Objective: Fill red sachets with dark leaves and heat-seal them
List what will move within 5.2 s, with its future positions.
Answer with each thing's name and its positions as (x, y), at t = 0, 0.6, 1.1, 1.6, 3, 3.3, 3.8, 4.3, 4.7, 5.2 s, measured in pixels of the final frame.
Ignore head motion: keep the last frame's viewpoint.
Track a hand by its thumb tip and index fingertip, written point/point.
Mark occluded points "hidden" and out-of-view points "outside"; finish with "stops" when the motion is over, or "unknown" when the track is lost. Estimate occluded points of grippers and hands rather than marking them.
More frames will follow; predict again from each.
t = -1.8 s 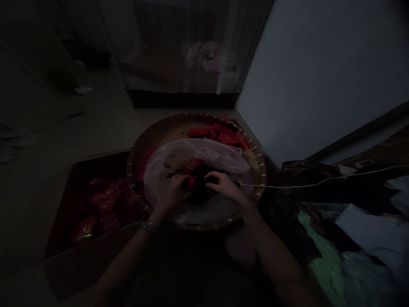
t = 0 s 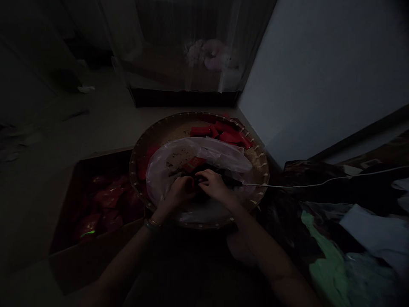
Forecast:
left hand: (193, 191)/(193, 183) (194, 191)/(193, 181) (194, 190)/(193, 179) (193, 190)/(192, 178) (195, 194)/(194, 188) (194, 192)/(194, 186) (197, 196)/(198, 188) (197, 197)/(198, 190) (199, 199)/(201, 189) (199, 195)/(198, 191)
right hand: (202, 184)/(194, 177) (205, 178)/(200, 176) (203, 177)/(202, 176) (195, 190)/(195, 191) (203, 177)/(207, 185) (202, 182)/(203, 184) (203, 184)/(202, 184) (202, 185)/(200, 182) (196, 192)/(199, 196) (199, 177)/(203, 170)

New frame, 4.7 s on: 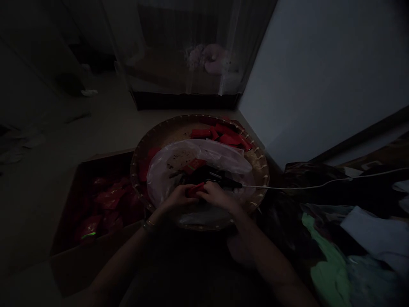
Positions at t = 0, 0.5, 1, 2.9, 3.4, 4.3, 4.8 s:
red sachet: (195, 189) (196, 186) (199, 189) (197, 186) (201, 189) stops
black corded heat sealer: (226, 182) (226, 182) (226, 182) (220, 178) (218, 180) (219, 176) (217, 177)
left hand: (199, 201)/(201, 191) (199, 196)/(198, 193) (201, 200)/(201, 192) (200, 190)/(201, 184) (206, 197)/(207, 190) (205, 204)/(207, 200) (206, 203)/(207, 201)
right hand: (197, 194)/(199, 197) (199, 178)/(203, 171) (201, 179)/(208, 186) (218, 183)/(215, 173) (213, 187)/(210, 178) (214, 182)/(213, 174) (213, 182)/(211, 176)

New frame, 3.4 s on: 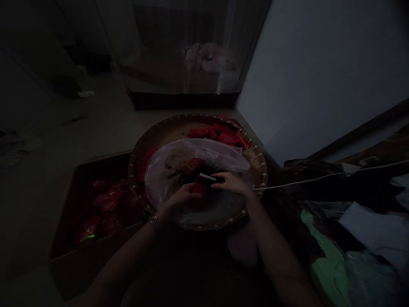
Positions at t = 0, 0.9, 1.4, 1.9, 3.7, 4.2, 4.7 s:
black corded heat sealer: (215, 179) (216, 176) (214, 176) (214, 177) (220, 181) (229, 179) (229, 179)
left hand: (204, 197)/(205, 189) (203, 203)/(206, 199) (205, 203)/(206, 200) (203, 195)/(204, 198) (191, 192)/(193, 180) (189, 198)/(196, 175) (191, 198)/(196, 179)
right hand: (211, 187)/(208, 177) (213, 182)/(211, 173) (211, 182)/(209, 175) (211, 184)/(208, 177) (219, 190)/(215, 172) (214, 187)/(209, 175) (206, 199)/(197, 184)

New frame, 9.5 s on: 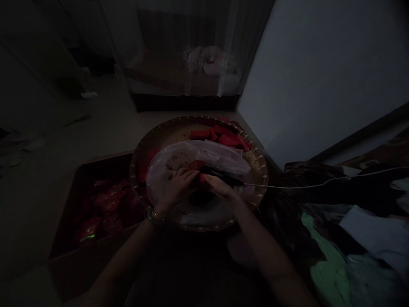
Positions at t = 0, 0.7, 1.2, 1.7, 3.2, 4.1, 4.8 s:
red sachet: (200, 180) (183, 178) (183, 178) (183, 179) (190, 180) (193, 182) (186, 182)
left hand: (196, 186)/(199, 172) (187, 182)/(186, 171) (187, 181)/(186, 171) (188, 182)/(187, 172) (190, 187)/(191, 176) (192, 189)/(192, 176) (186, 188)/(188, 178)
right hand: (202, 174)/(196, 176) (207, 205)/(200, 182) (201, 196)/(194, 186) (204, 187)/(200, 183) (203, 178)/(195, 171) (204, 190)/(199, 189) (198, 199)/(194, 198)

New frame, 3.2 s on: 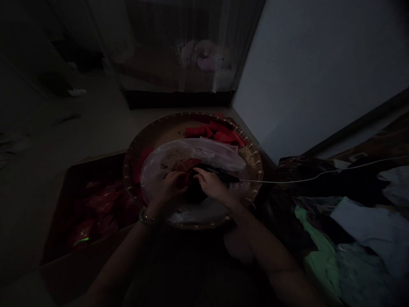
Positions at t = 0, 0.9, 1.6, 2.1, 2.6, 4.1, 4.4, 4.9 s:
right hand: (198, 176)/(190, 169) (200, 188)/(195, 187) (195, 197)/(191, 197) (207, 197)/(200, 180) (197, 194)/(191, 183) (195, 177)/(193, 174) (194, 179)/(189, 172) (190, 188)/(186, 173)

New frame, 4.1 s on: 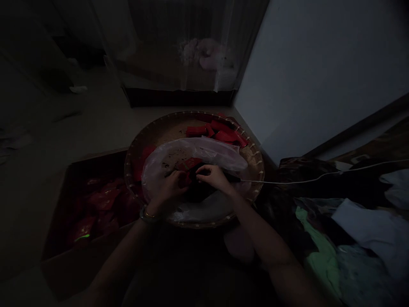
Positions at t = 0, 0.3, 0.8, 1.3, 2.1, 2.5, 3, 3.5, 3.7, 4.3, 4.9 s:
red sachet: (185, 178) (185, 178) (186, 179) (184, 180) (185, 179) (186, 179) (186, 179) (192, 178) (195, 180) stops
left hand: (188, 186)/(186, 174) (188, 186)/(187, 175) (187, 186)/(187, 175) (187, 186)/(186, 175) (188, 187)/(188, 176) (188, 187)/(188, 176) (188, 186)/(188, 176) (191, 188)/(190, 174) (190, 191)/(192, 182) (194, 193)/(194, 190) (195, 194)/(196, 188)
right hand: (197, 177)/(195, 173) (196, 179)/(191, 171) (191, 187)/(188, 172) (200, 200)/(203, 186) (194, 179)/(192, 173) (194, 183)/(189, 175) (192, 179)/(188, 173) (197, 175)/(196, 177) (197, 177)/(199, 181) (195, 187)/(195, 188) (204, 182)/(203, 181)

